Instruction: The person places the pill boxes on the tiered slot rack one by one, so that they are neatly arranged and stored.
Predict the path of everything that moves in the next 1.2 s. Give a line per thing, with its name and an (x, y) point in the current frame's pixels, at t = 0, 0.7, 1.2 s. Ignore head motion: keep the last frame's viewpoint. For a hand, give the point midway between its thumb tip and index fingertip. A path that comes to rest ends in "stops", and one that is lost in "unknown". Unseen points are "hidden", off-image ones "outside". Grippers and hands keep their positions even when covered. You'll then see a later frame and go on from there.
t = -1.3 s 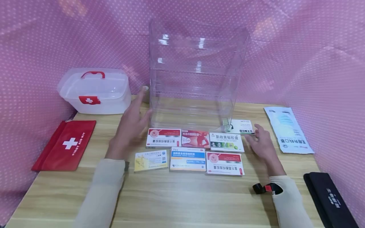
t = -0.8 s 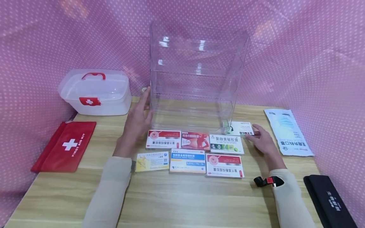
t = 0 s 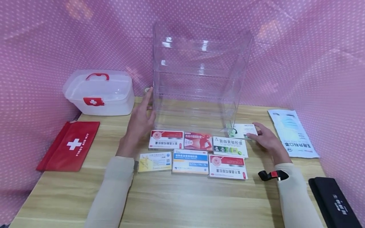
white and green pill box with circular arrow logo: (244, 131) (253, 125) (256, 75)
right hand: (247, 127) (264, 126) (270, 79)

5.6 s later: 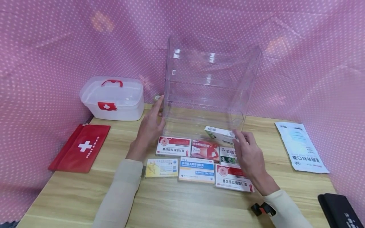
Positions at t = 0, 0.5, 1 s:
white and green pill box with circular arrow logo: (221, 136) (233, 116) (235, 61)
right hand: (230, 135) (249, 115) (252, 59)

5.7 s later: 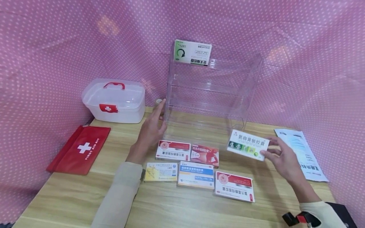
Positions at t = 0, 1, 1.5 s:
white pill box with green picture strip: (248, 145) (246, 48) (239, 46)
right hand: (260, 144) (263, 46) (253, 41)

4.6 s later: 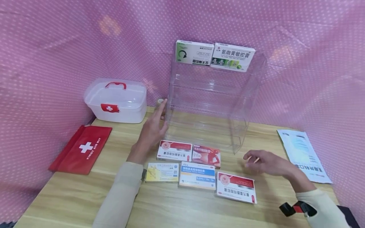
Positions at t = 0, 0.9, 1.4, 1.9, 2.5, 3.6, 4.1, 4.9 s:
red and white pill box: (236, 187) (236, 190) (239, 178) (241, 121) (234, 70) (195, 75) stops
right hand: (242, 163) (243, 190) (249, 172) (255, 120) (247, 71) (209, 71) (205, 70) (212, 100)

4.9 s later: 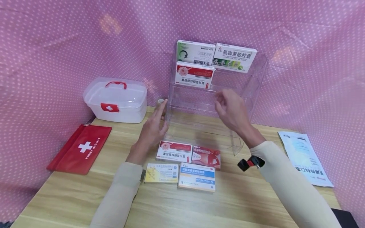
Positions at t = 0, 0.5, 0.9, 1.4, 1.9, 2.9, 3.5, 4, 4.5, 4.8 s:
small red pill box: (206, 158) (206, 158) (207, 157) (210, 159) (213, 162) (241, 119) (244, 78) (233, 74) (228, 78) (226, 79)
right hand: (213, 100) (214, 155) (216, 164) (219, 161) (220, 163) (252, 120) (257, 78) (246, 70) (241, 77) (239, 77)

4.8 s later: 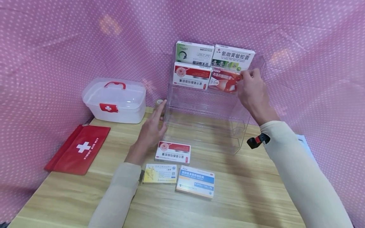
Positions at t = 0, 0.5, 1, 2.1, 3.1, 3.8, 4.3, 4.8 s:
blue and white pill box with orange stripe: (196, 181) (196, 181) (196, 181) (196, 184) (223, 115) (211, 100) (189, 96) (187, 96)
right hand: (238, 78) (237, 77) (213, 138) (206, 182) (236, 114) (222, 99) (201, 94) (198, 98)

